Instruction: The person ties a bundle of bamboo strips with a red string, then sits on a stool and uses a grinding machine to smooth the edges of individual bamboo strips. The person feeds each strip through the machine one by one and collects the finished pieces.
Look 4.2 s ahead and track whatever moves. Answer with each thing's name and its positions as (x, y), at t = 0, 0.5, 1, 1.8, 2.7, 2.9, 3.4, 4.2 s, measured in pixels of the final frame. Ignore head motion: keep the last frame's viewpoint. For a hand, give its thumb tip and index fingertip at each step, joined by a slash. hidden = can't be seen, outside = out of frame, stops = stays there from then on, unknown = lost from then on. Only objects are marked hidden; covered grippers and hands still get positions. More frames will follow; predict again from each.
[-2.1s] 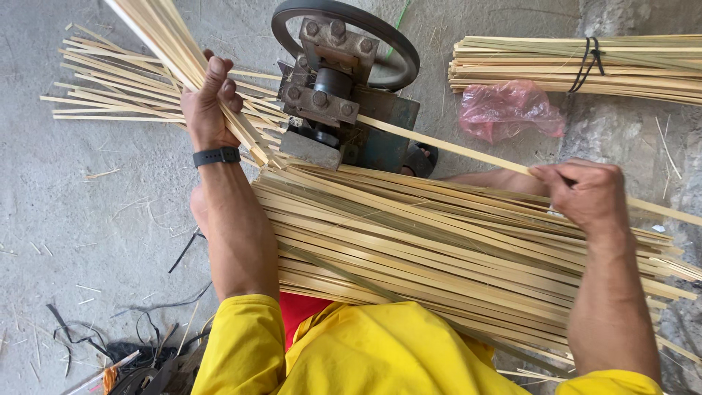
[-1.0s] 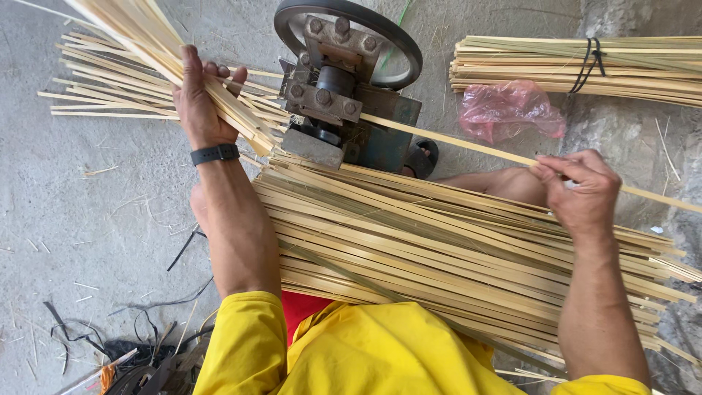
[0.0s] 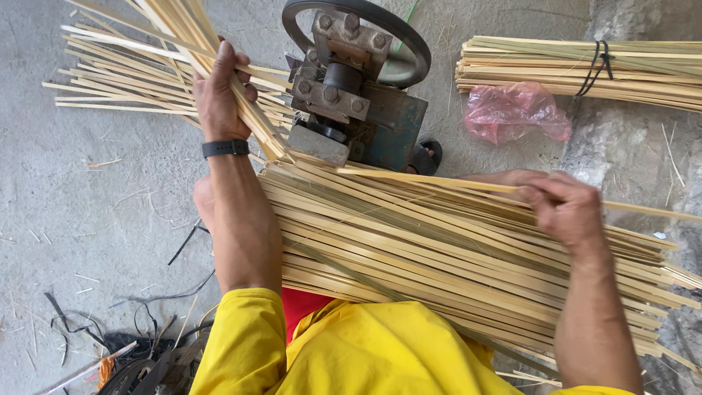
thick bunch of pale bamboo strips: (203, 53) (175, 50) (205, 52) (161, 57) (203, 52) (206, 53) (172, 51) (200, 53)
thin bamboo strip: (521, 191) (532, 170) (304, 89) hidden hidden hidden hidden hidden
thin bamboo strip: hidden hidden hidden (548, 182) (325, 95) (262, 65) hidden hidden
thin bamboo strip: hidden hidden hidden hidden hidden hidden (527, 192) (336, 97)
left hand: (223, 46)/(223, 47) (206, 51)/(203, 50) (234, 45)/(227, 40) (184, 46)/(194, 57) (234, 51)/(221, 41) (232, 48)/(224, 40) (199, 46)/(207, 53) (234, 51)/(218, 47)
right hand: (519, 190)/(521, 187) (513, 164)/(516, 160) (455, 194)/(456, 187) (567, 186)/(575, 186) (458, 193)/(461, 184) (465, 195)/(467, 188) (536, 199)/(541, 193) (454, 187)/(454, 180)

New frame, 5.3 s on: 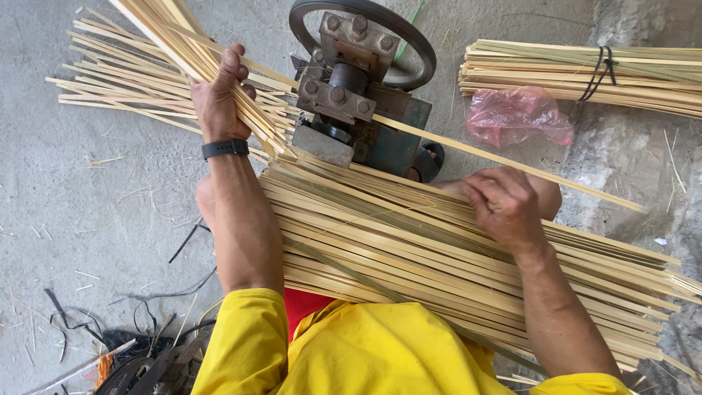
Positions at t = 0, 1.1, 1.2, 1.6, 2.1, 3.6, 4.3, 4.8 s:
thick bunch of pale bamboo strips: (192, 53) (167, 50) (173, 51) (212, 54) (194, 63) (142, 262) stops
thin bamboo strip: hidden (538, 176) (460, 148) (262, 70) (167, 41) hidden hidden hidden
thin bamboo strip: hidden hidden hidden hidden hidden hidden (568, 141) (535, 160)
left hand: (227, 53)/(215, 48) (202, 51)/(196, 46) (217, 53)/(201, 44) (242, 54)/(224, 37) (213, 49)/(215, 42) (221, 258)/(187, 277) (244, 21)/(237, 14) (246, 37)/(240, 29)
right hand: (466, 186)/(468, 178) (508, 168)/(514, 164) (487, 171)/(495, 162) (462, 205)/(464, 200) (456, 206)/(462, 197) (460, 172)/(467, 166) (581, 159)/(580, 161) (515, 154)/(521, 152)

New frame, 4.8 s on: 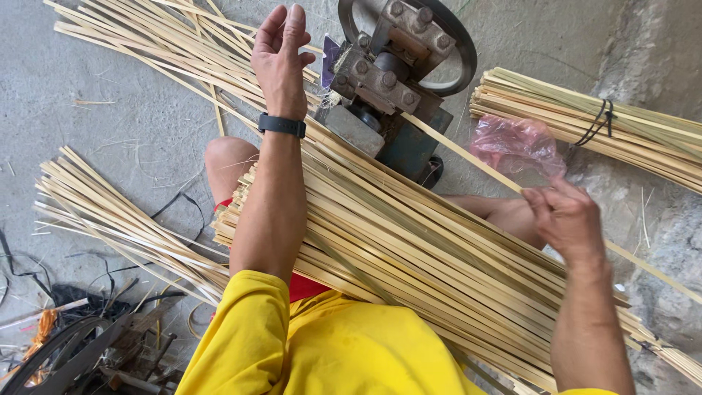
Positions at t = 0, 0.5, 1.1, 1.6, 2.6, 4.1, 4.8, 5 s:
slim bunch of pale bamboo strips: hidden hidden hidden hidden (244, 20) (238, 24) (270, 36) (242, 32)
thin bamboo strip: (543, 203) (352, 78) (240, 10) (257, 10) hidden hidden hidden hidden
thin bamboo strip: hidden hidden (526, 222) (545, 210) (253, 20) hidden hidden hidden
thin bamboo strip: hidden hidden hidden hidden hidden (545, 205) (294, 28) (261, 29)
thin bamboo strip: hidden hidden hidden hidden hidden hidden (512, 229) (555, 216)
left hand: (295, 19)/(286, 8) (299, 21)/(304, 10) (264, 14)/outside (286, 14)/(287, 14) (247, 12)/(263, 10) (239, 12)/(257, 17) (275, 13)/(289, 26) (242, 12)/(261, 22)
right hand: (525, 193)/(531, 192) (463, 217)/(464, 211) (542, 235)/(545, 226) (521, 209)/(534, 200) (563, 221)/(570, 218) (528, 197)/(533, 196) (499, 229)/(501, 223) (561, 215)/(564, 216)

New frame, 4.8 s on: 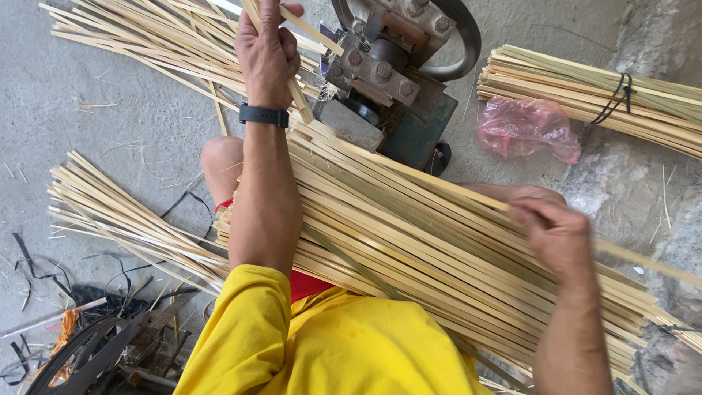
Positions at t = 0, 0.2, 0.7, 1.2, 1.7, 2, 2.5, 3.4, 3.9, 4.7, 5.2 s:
slim bunch of pale bamboo strips: (261, 24) (233, 21) (236, 20) (265, 20) (229, 21) (249, 22) (265, 25) (204, 24) (256, 17) (228, 18) (266, 25)
thin bamboo strip: (285, 13) (251, 17) hidden hidden hidden hidden hidden hidden hidden hidden hidden
thin bamboo strip: (526, 214) (572, 198) (487, 132) (281, 11) hidden hidden hidden hidden hidden hidden hidden
thin bamboo strip: hidden hidden hidden (531, 222) (580, 194) (573, 196) (414, 109) hidden hidden hidden hidden
thin bamboo strip: hidden hidden hidden hidden hidden hidden hidden (551, 192) (303, 44) hidden hidden
thin bamboo strip: hidden hidden hidden hidden hidden hidden hidden hidden hidden (555, 191) (355, 65)
left hand: outside/(281, 12) (230, 0)/(252, 10) outside/(254, 12) (272, 2)/(289, 12) (218, 2)/(241, 5) (268, 2)/(273, 2) (279, 6)/(290, 26) (200, 2)/(224, 14) (270, 0)/(282, 17) (240, 2)/(248, 10) (280, 5)/(298, 22)
right hand: (512, 215)/(514, 209) (579, 197)/(583, 199) (465, 185)/(471, 174) (494, 207)/(496, 201) (599, 198)/(599, 202) (588, 195)/(590, 208) (463, 194)/(464, 190) (523, 186)/(530, 179) (468, 212)/(471, 205) (555, 187)/(559, 193) (453, 209)/(457, 202)

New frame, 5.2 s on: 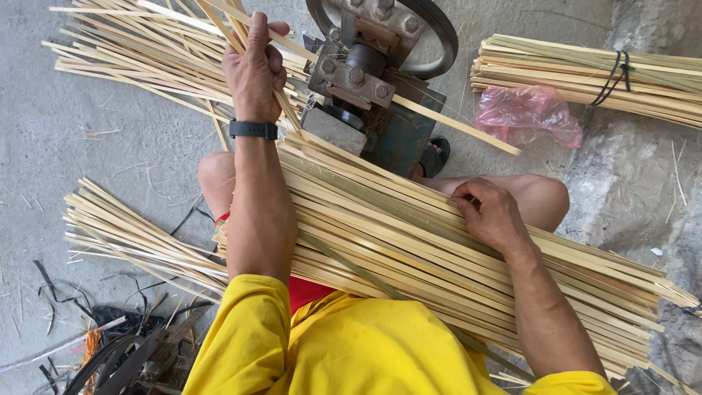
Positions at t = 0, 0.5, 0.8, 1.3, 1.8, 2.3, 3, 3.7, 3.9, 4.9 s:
slim bunch of pale bamboo strips: (244, 38) (227, 38) (212, 33) (238, 37) (234, 33) (199, 31) (228, 35) (218, 31) (184, 36) (223, 35)
thin bamboo strip: (335, 68) (214, 22) hidden hidden hidden hidden hidden hidden hidden hidden
thin bamboo strip: hidden (502, 204) (569, 174) (404, 107) (220, 12) hidden hidden hidden hidden hidden
thin bamboo strip: hidden hidden hidden hidden hidden (565, 177) (441, 125) (217, 17) hidden hidden
thin bamboo strip: hidden hidden hidden hidden hidden hidden hidden (540, 185) (574, 167) (223, 10)
left hand: (254, 17)/(275, 32) (228, 15)/(245, 21) (215, 15)/(232, 14) (252, 15)/(265, 28) (244, 13)/(261, 29) (205, 17)/(224, 24) (249, 14)/(259, 24) (225, 11)/(240, 17) (188, 20)/(212, 21) (230, 11)/(243, 21)
right hand: (449, 202)/(453, 194) (496, 209)/(502, 199) (572, 181)/(581, 180) (455, 192)/(459, 183) (476, 205)/(477, 202) (585, 184)/(593, 182) (480, 179)/(485, 168) (565, 194)/(573, 187) (598, 185)/(605, 179) (542, 187)/(540, 188)

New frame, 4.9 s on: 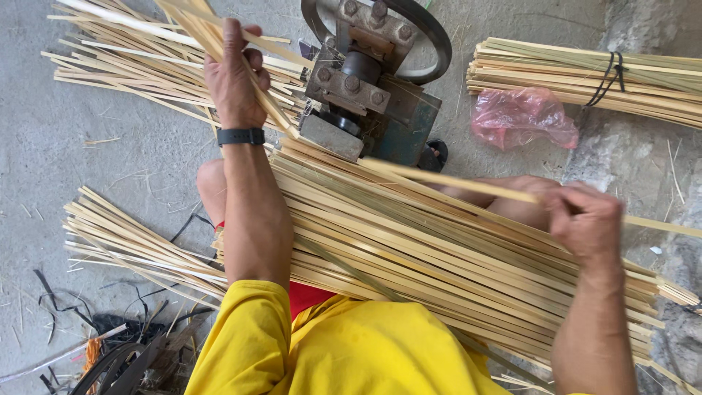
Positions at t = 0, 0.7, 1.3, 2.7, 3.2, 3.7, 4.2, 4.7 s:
slim bunch of pale bamboo strips: (219, 46) (202, 46) (230, 46) (208, 44) (229, 47) (186, 49) (227, 45) (200, 45)
thin bamboo strip: (532, 197) (540, 173) (263, 40) hidden hidden hidden hidden hidden
thin bamboo strip: hidden hidden hidden (543, 170) (267, 41) hidden hidden hidden
thin bamboo strip: hidden hidden hidden hidden (530, 200) (550, 171) (312, 74) (168, 18)
left hand: (226, 24)/(238, 32) (211, 23)/(223, 33) (244, 23)/(249, 32) (243, 31)/(224, 26) (248, 24)/(246, 23) (191, 27)/(207, 27) (245, 26)/(242, 19) (211, 24)/(220, 31)
right hand: (537, 191)/(535, 192) (512, 152)/(514, 159) (465, 202)/(469, 196) (512, 185)/(518, 175) (509, 202)/(512, 195) (529, 176)/(539, 168) (468, 198)/(471, 193) (531, 211)/(536, 203)

